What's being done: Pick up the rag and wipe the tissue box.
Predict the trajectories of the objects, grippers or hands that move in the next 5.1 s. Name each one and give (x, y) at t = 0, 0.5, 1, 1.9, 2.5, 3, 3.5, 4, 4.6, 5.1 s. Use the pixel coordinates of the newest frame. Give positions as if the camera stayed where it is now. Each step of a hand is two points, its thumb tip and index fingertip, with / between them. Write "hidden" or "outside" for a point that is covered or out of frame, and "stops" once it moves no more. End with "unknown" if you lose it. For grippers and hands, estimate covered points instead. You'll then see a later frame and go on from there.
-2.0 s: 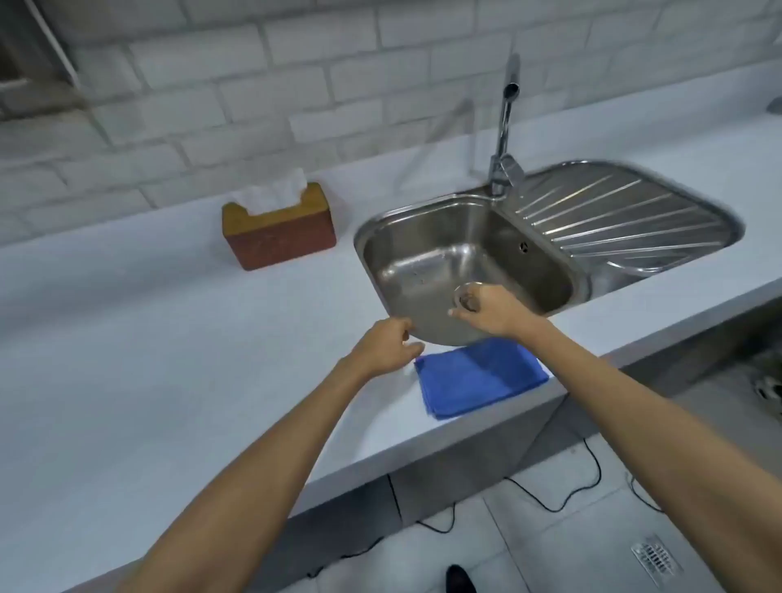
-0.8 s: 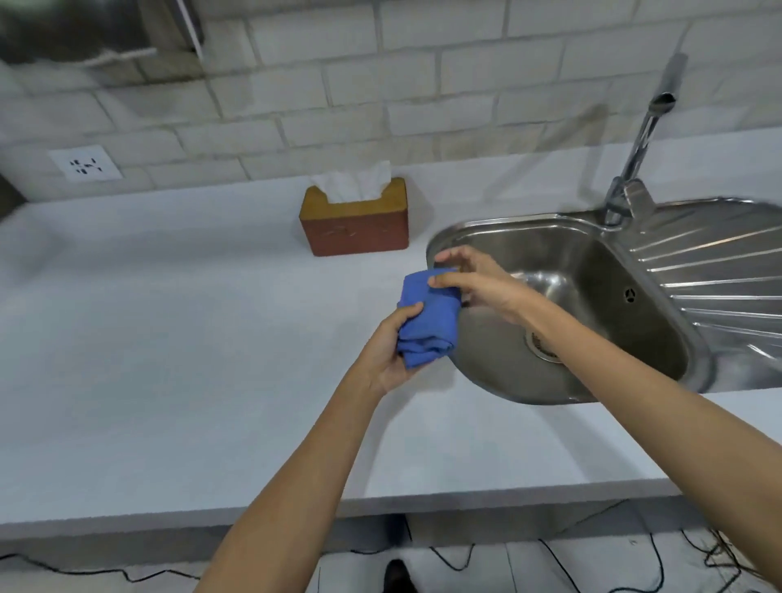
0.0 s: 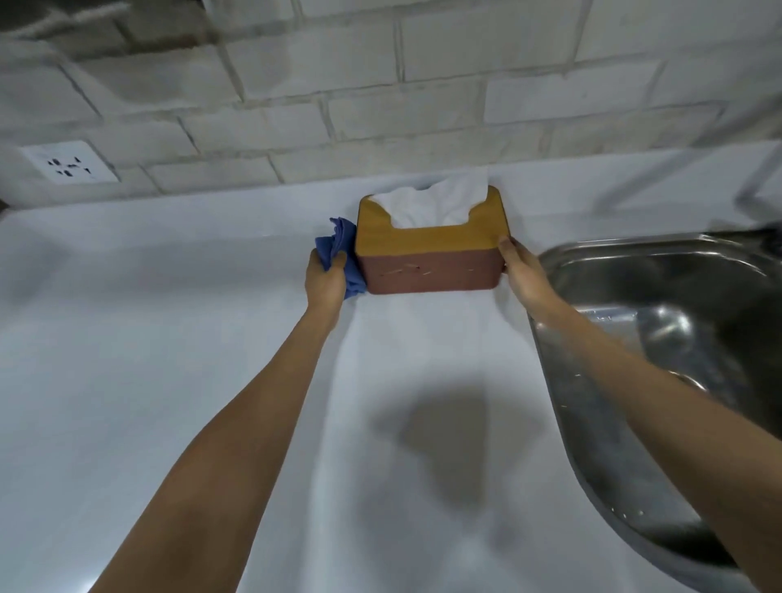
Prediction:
blue rag: (342, 254) (344, 282) (334, 362) (348, 348) (370, 339) (371, 318) (381, 317) (393, 343) (393, 344) (409, 331)
red-brown tissue box with yellow lid: (431, 243) (440, 273) (456, 364) (467, 356) (471, 354) (472, 351) (473, 349) (463, 338) (459, 329) (458, 321)
left hand: (341, 256)/(343, 253) (348, 280)/(351, 280) (338, 344)/(341, 351) (363, 348)/(349, 341) (393, 331)/(340, 308) (385, 306)/(340, 275) (402, 317)/(370, 280) (423, 342)/(410, 305) (417, 343)/(413, 307) (431, 325)/(431, 289)
right hand: (501, 234)/(488, 239) (511, 270)/(499, 270) (557, 333)/(560, 373) (554, 325)/(500, 314) (540, 328)/(499, 320) (546, 332)/(504, 313) (545, 324)/(509, 314) (546, 315)/(513, 314) (547, 312)/(510, 305) (534, 300)/(514, 304)

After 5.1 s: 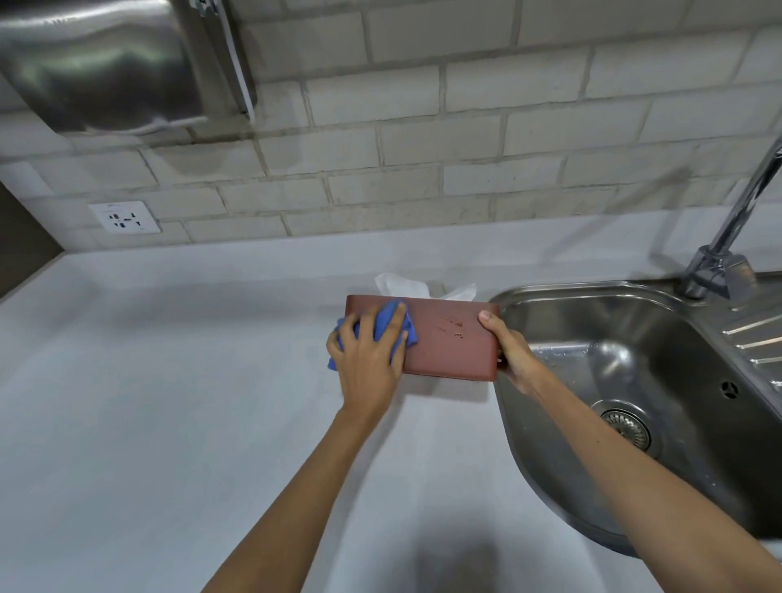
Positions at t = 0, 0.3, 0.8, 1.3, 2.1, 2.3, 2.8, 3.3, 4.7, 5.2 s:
blue rag: (376, 330) (400, 350) (402, 347) (414, 323) (443, 354) (386, 348) (413, 315) (413, 332) (381, 421) (366, 402)
red-brown tissue box with yellow lid: (422, 336) (421, 338) (420, 338) (419, 337) (420, 337) (421, 334) (420, 336) (417, 330) (390, 341) (387, 336)
left hand: (395, 330)/(396, 303) (424, 363)/(431, 335) (427, 355)/(431, 327) (435, 325)/(430, 302) (451, 359)/(476, 342) (403, 355)/(401, 326) (421, 328)/(414, 296) (425, 335)/(404, 305) (358, 388)/(355, 393) (358, 367)/(342, 379)
right hand: (474, 314)/(465, 324) (474, 313)/(465, 323) (474, 310)/(466, 326) (471, 308)/(461, 327) (473, 305)/(462, 329) (478, 307)/(462, 328) (472, 311)/(465, 325) (444, 320)/(466, 313) (473, 277)/(464, 286) (433, 261)/(426, 278)

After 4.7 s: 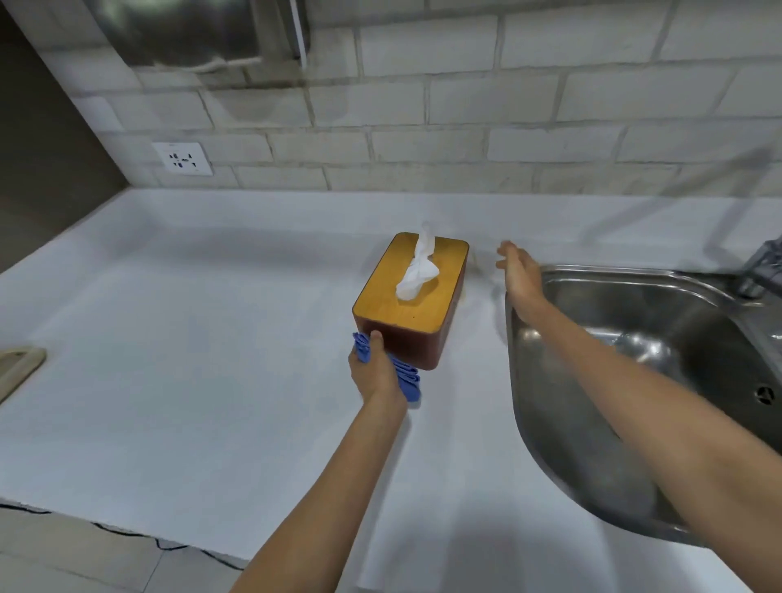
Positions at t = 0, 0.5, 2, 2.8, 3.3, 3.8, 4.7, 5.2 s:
blue rag: (393, 369) (382, 351) (347, 312) (355, 299) (372, 263) (383, 264) (395, 275) (395, 291)
red-brown tissue box with yellow lid: (412, 297) (410, 293) (427, 299) (437, 294) (441, 285) stops
left hand: (376, 335)/(373, 341) (378, 317)/(363, 328) (360, 264)/(365, 281) (360, 253)/(368, 275) (381, 263)/(367, 239) (390, 272)/(390, 248) (415, 287)/(419, 261) (415, 307)/(423, 281)
right hand: (503, 245)/(493, 254) (466, 225)/(457, 243) (492, 261)/(491, 268) (490, 261)/(468, 277) (489, 258)/(473, 273) (492, 255)/(478, 276) stops

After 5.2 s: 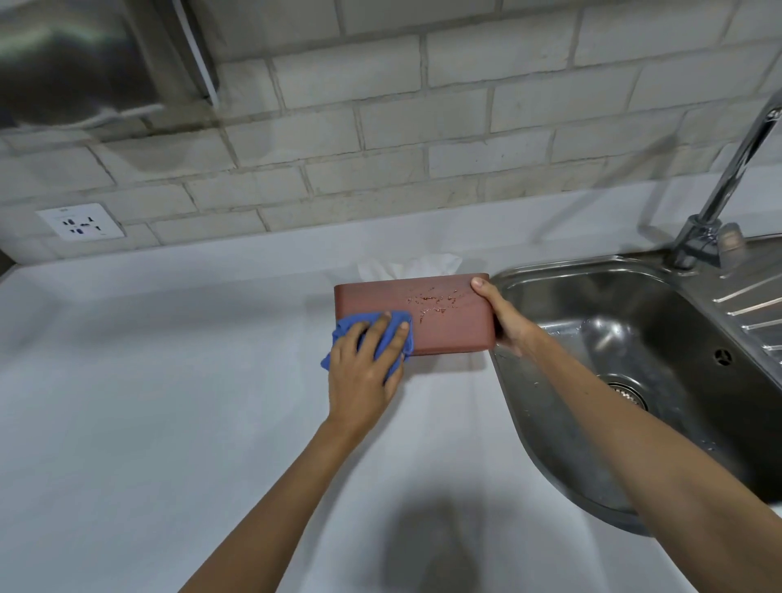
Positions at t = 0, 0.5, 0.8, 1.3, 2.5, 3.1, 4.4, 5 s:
blue rag: (370, 337) (379, 340) (402, 315) (413, 333) (441, 330) (367, 305) (395, 374) (396, 421)
red-brown tissue box with yellow lid: (414, 315) (411, 317) (408, 316) (407, 317) (407, 314) (408, 316) (410, 323) (410, 335)
left hand: (395, 350)/(397, 321) (402, 354)/(408, 324) (441, 316)/(427, 296) (436, 341)/(438, 318) (466, 337)/(466, 312) (382, 304)/(369, 282) (394, 343)/(376, 348) (376, 394)/(387, 401)
right hand: (466, 278)/(452, 300) (463, 281)/(453, 304) (460, 282)/(449, 304) (461, 286)/(451, 307) (462, 279)/(453, 309) (466, 283)/(456, 304) (443, 338)/(480, 310) (448, 367)/(480, 353)

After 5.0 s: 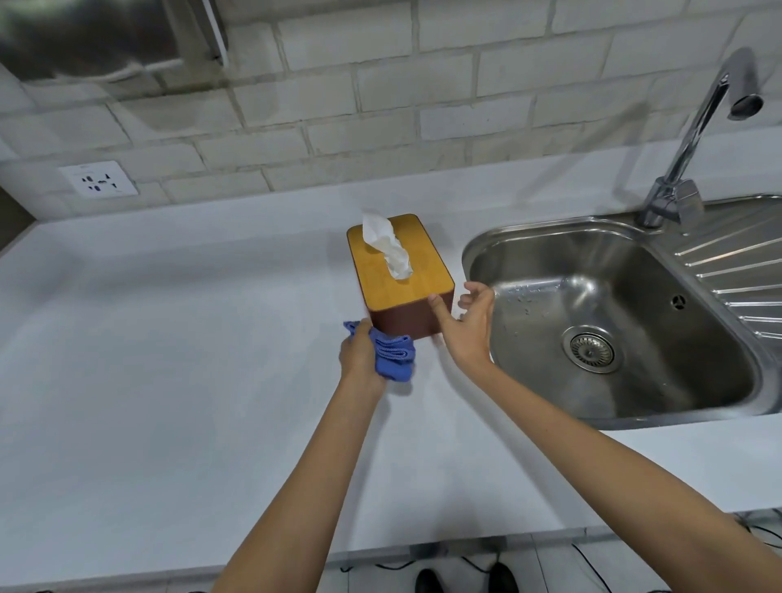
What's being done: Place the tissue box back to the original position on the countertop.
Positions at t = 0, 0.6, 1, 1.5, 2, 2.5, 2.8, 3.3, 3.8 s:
blue rag: (389, 352) (502, 337) (550, 363) (604, 449) (609, 458) (620, 469) (620, 469) (620, 469) hidden
red-brown tissue box with yellow lid: (401, 276) (397, 279) (397, 279) (397, 279) (397, 279) (398, 280) (397, 273) (408, 255) (403, 223)
left hand: (371, 321)/(380, 328) (495, 314)/(493, 322) (525, 341)/(510, 343) (566, 424)/(550, 430) (577, 438)/(533, 406) (418, 308)/(407, 336) (403, 284)/(393, 317) (357, 248)/(343, 258) (337, 185)/(338, 207)
right hand: (432, 296)/(461, 287) (510, 301)/(488, 326) (591, 351)/(579, 348) (661, 449)/(662, 447) (661, 446)/(660, 409) (556, 308)/(558, 309) (495, 254)/(499, 260) (454, 229)/(468, 215) (440, 203)/(449, 204)

